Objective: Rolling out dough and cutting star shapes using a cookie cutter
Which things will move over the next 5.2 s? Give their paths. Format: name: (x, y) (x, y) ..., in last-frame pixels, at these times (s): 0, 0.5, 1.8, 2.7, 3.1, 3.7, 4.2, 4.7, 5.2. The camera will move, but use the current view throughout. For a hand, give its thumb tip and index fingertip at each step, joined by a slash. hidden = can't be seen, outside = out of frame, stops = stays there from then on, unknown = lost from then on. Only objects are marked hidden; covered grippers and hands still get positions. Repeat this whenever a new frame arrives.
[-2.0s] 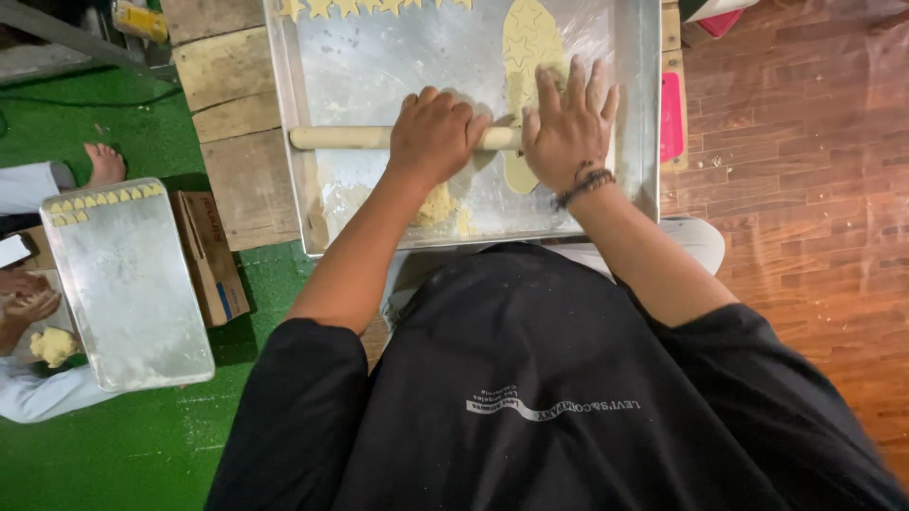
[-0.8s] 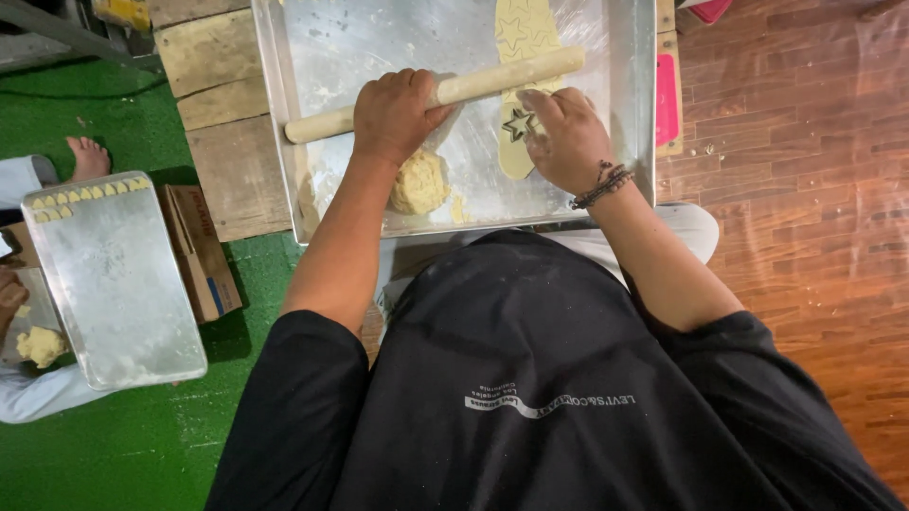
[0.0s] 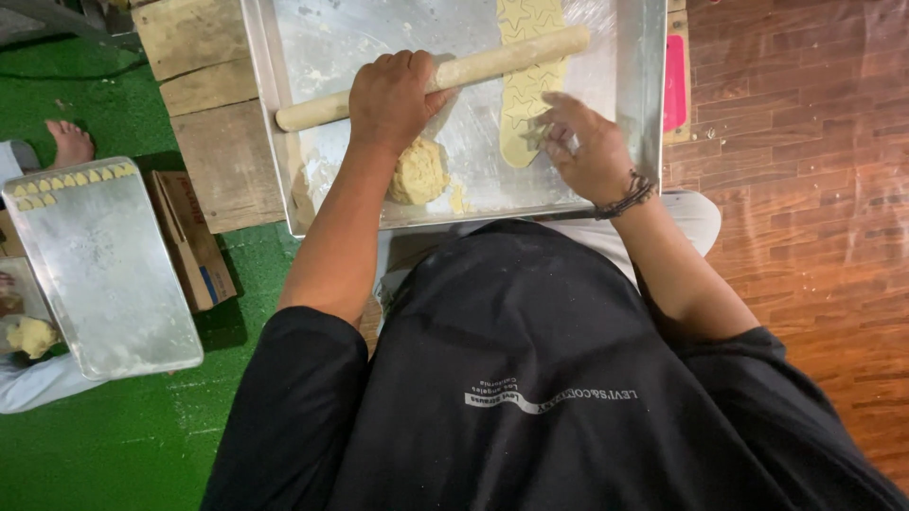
wooden rolling pin: (433, 78) (433, 77) (435, 77) (461, 129) (457, 131) (456, 116) (458, 120) (460, 122) (464, 132)
left hand: (449, 92)/(420, 78) (453, 89)/(420, 78) (450, 91)/(420, 78) (507, 134)/(468, 103) (505, 131)/(472, 105) (501, 112)/(479, 87) (505, 96)/(480, 80) (503, 97)/(481, 84) (510, 107)/(484, 82)
right hand: (547, 141)/(544, 97) (547, 156)/(540, 97) (527, 160)/(533, 99) (551, 79)/(580, 27) (543, 122)/(562, 70) (541, 115)/(562, 58) (548, 86)/(576, 33) (546, 89)/(570, 33) (542, 98)/(563, 47)

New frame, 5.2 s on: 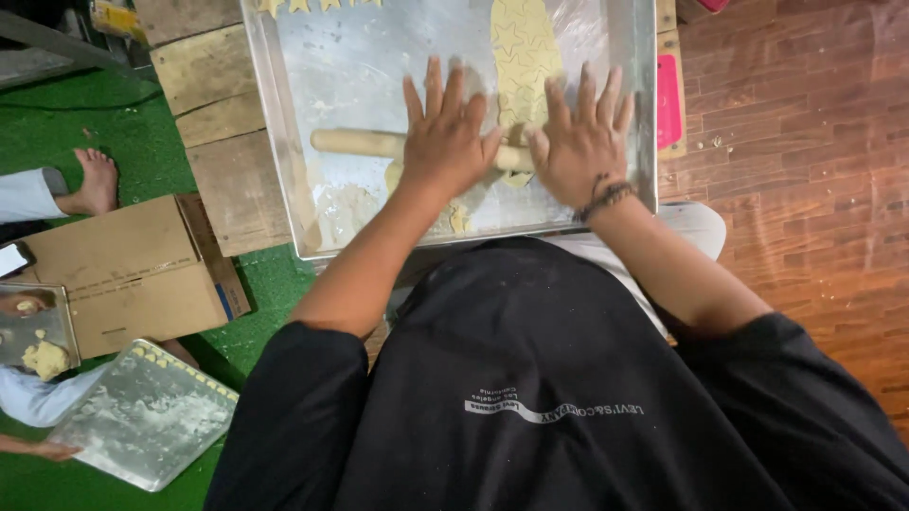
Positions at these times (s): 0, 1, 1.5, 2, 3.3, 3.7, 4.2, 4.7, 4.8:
wooden rolling pin: (462, 153) (461, 149) (406, 130) (329, 180) stops
metal star cookie cutter: (517, 170) (517, 170) (517, 170) (517, 163) (572, 176) stops
excess dough scraps: hidden hidden hidden hidden hidden hidden hidden (548, 46) (547, 26)
left hand: (503, 131)/(479, 107) (491, 172)/(478, 151) (415, 134)/(421, 137) (336, 201)/(347, 200) (241, 126)/(229, 119) stops
right hand: (533, 122)/(553, 72) (533, 136)/(544, 110) (583, 123)/(569, 118) (521, 178)/(518, 142) (578, 35)/(576, 50) (563, 9)/(549, 16) (564, 24)/(552, 7) (564, 43)/(547, 42) (570, 27)/(551, 16)

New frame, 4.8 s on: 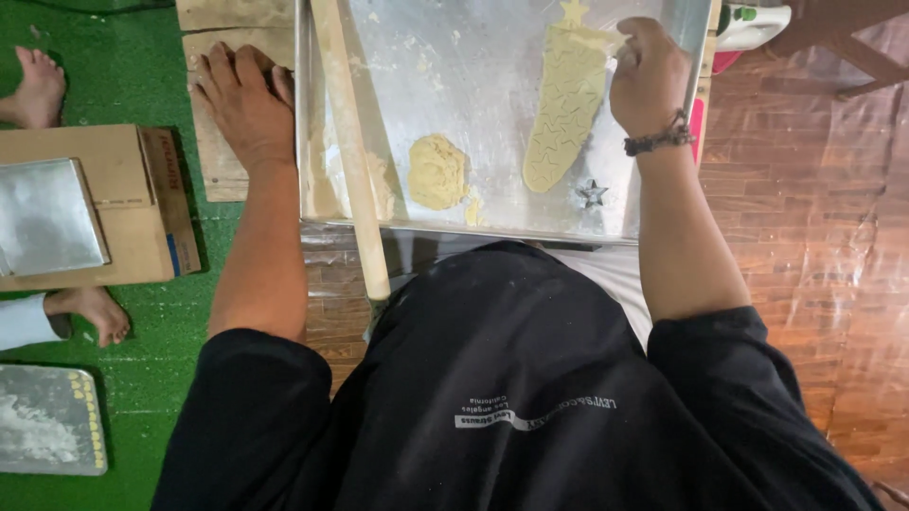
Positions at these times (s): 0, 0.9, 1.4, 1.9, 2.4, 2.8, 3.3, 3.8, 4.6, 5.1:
excess dough scraps: (611, 43) (566, 32) (632, 92) (608, 41) (606, 50) (610, 44) (608, 51) (602, 63) (596, 57) (571, 38)
right hand: (632, 49)/(617, 33) (578, 32)/(563, 31) (653, 90)/(643, 82) (623, 52)/(607, 33) (627, 78)/(602, 42) (628, 62)/(607, 38) (623, 66)/(607, 55) (609, 69)/(602, 67) (607, 43)/(600, 33) (593, 52)/(574, 31)

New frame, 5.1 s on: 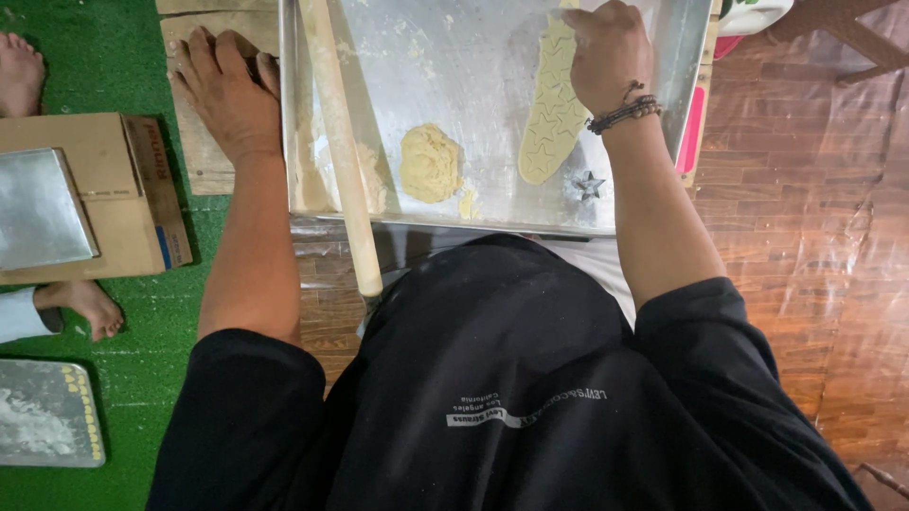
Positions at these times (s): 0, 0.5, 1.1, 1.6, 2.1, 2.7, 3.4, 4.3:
excess dough scraps: (567, 24) hidden hidden hidden (555, 28) (577, 30) (581, 44) (601, 61)
right hand: (589, 38)/(569, 17) (581, 56)/(540, 33) (563, 40)/(553, 44) (567, 49)/(562, 61) (546, 36)/(556, 39) (604, 46)/(596, 28) (574, 42)/(582, 39) (608, 52)/(624, 74)

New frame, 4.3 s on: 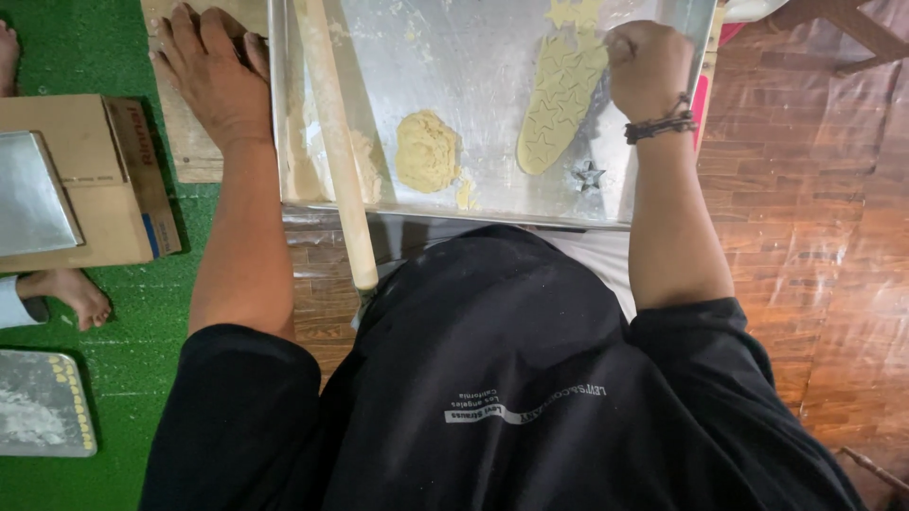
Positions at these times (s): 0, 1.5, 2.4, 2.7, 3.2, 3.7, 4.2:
excess dough scraps: (604, 45) (608, 55) (606, 82) (610, 68) (606, 69) (605, 72) (591, 113)
right hand: (611, 35)/(627, 59) (628, 51)/(630, 49) (638, 60)/(617, 50) (624, 80)/(603, 62) (613, 83)/(596, 62) (610, 79)/(596, 70) (599, 101)/(603, 94)

